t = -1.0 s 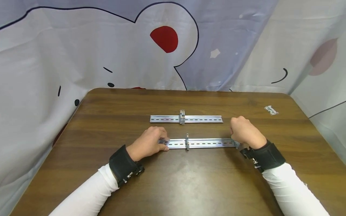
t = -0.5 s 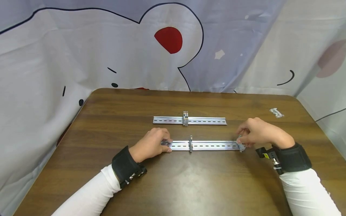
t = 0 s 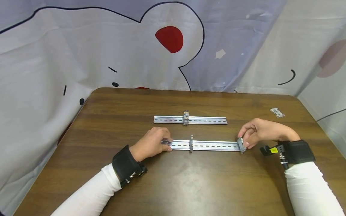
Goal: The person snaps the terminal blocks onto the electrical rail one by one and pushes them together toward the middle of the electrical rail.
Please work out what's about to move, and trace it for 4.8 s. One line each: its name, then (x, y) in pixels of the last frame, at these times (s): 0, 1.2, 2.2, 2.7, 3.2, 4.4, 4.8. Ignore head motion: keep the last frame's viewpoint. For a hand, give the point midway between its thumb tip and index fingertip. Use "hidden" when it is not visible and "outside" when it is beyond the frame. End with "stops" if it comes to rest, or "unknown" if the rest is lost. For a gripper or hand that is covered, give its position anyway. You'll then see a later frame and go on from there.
gray terminal block: (241, 145) (205, 143) (194, 143) stops
right hand: (239, 142) (204, 138) (194, 135) (208, 123) (229, 113) (264, 117) (270, 119)

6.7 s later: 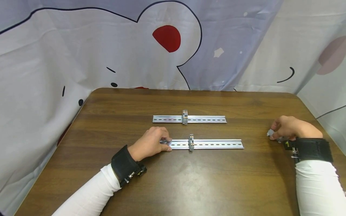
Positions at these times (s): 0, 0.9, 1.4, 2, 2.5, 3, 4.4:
gray terminal block: (273, 134) (268, 135) (255, 142) (245, 142) (243, 143) (242, 143) (215, 142)
right hand: (267, 135) (261, 134) (251, 140) (238, 139) (237, 138) (239, 135) (213, 138)

